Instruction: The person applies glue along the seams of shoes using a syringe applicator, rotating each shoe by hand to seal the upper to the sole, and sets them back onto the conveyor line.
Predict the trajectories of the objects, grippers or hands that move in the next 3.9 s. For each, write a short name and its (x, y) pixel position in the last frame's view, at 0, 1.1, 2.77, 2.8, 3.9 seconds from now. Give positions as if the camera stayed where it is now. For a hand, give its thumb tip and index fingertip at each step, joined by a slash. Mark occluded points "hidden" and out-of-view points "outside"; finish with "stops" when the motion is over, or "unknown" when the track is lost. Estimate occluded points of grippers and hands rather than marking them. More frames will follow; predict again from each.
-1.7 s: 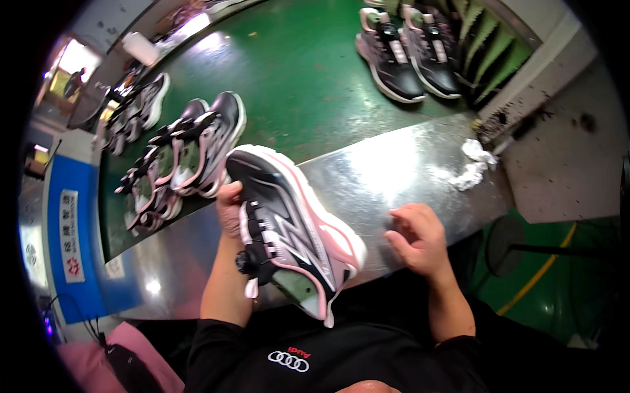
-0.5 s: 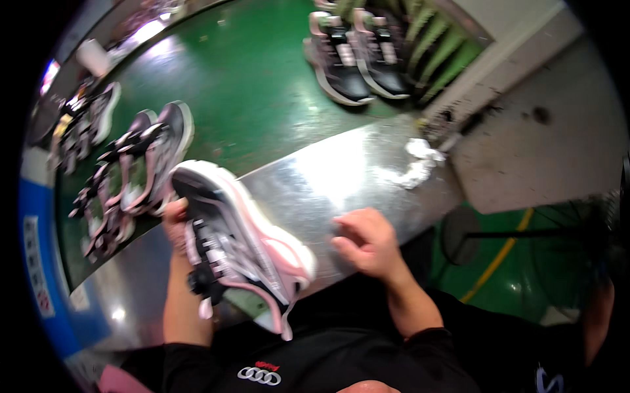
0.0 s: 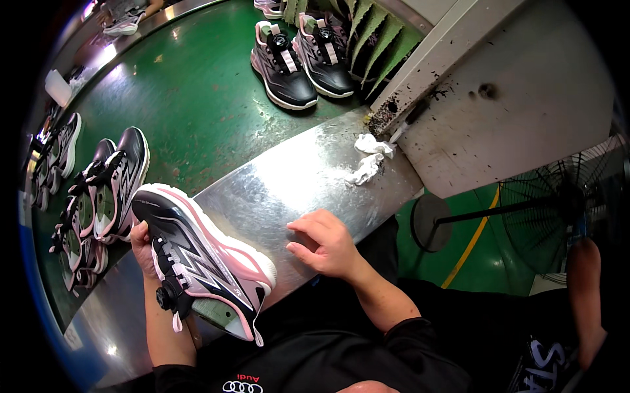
black, pink and white sneaker: (202, 260) hidden (197, 266) (197, 268) (185, 274)
glue syringe with wrapped plunger: hidden (362, 166) (347, 234) (347, 237) (256, 270)
right hand: (292, 246)/(293, 227) (366, 198)/(370, 179) (355, 273)/(350, 238) (362, 280)/(353, 241) (370, 310)/(281, 273)

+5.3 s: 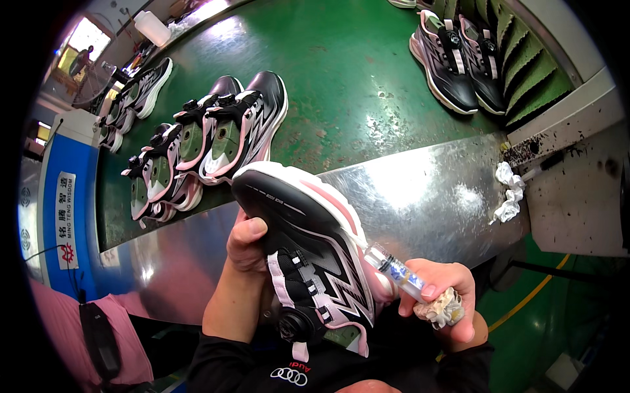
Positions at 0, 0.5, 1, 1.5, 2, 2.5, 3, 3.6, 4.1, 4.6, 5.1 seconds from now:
black, pink and white sneaker: (310, 255) (306, 255) (305, 257) (306, 274) (307, 271) (293, 263) (278, 265) (269, 271) (284, 287) (318, 282) (338, 280)
glue syringe with wrapped plunger: (406, 280) (402, 278) (404, 304) (409, 340) (407, 342) (409, 331) (404, 321) (383, 317) (379, 328) (386, 345) (433, 386)
left hand: (257, 225)/(304, 177) (255, 229)/(309, 178) (250, 221)/(284, 174) (229, 242)/(267, 190) (226, 238)/(267, 193) (210, 210)/(239, 184) (207, 218)/(230, 203) (204, 284)/(207, 266) (242, 337)/(242, 296) (302, 360)/(321, 318) (362, 351)/(389, 322)
right hand: (466, 350)/(419, 295) (461, 342)/(416, 290) (445, 367)/(415, 320) outside/(418, 358) outside/(417, 359) (438, 379)/(418, 347) (427, 371)/(412, 338) (391, 372)/(385, 335) (383, 383)/(380, 347) outside/(386, 368) outside

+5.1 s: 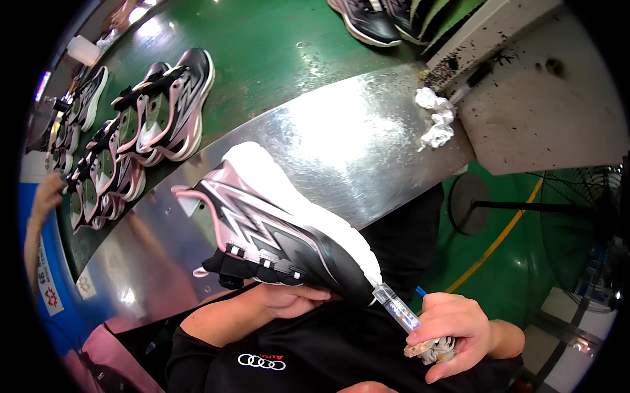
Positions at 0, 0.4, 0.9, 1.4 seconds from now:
black, pink and white sneaker: (276, 226) (294, 222) (300, 212) (299, 197)
glue syringe with wrapped plunger: (403, 314) (425, 308) (410, 305) (394, 297)
left hand: (320, 297)/(340, 261) (347, 264)/(359, 221) (350, 252)/(361, 216) (346, 243)/(370, 218)
right hand: (419, 385)/(407, 342) (418, 378)/(422, 338) (387, 360)/(397, 334) (372, 326)/(377, 319)

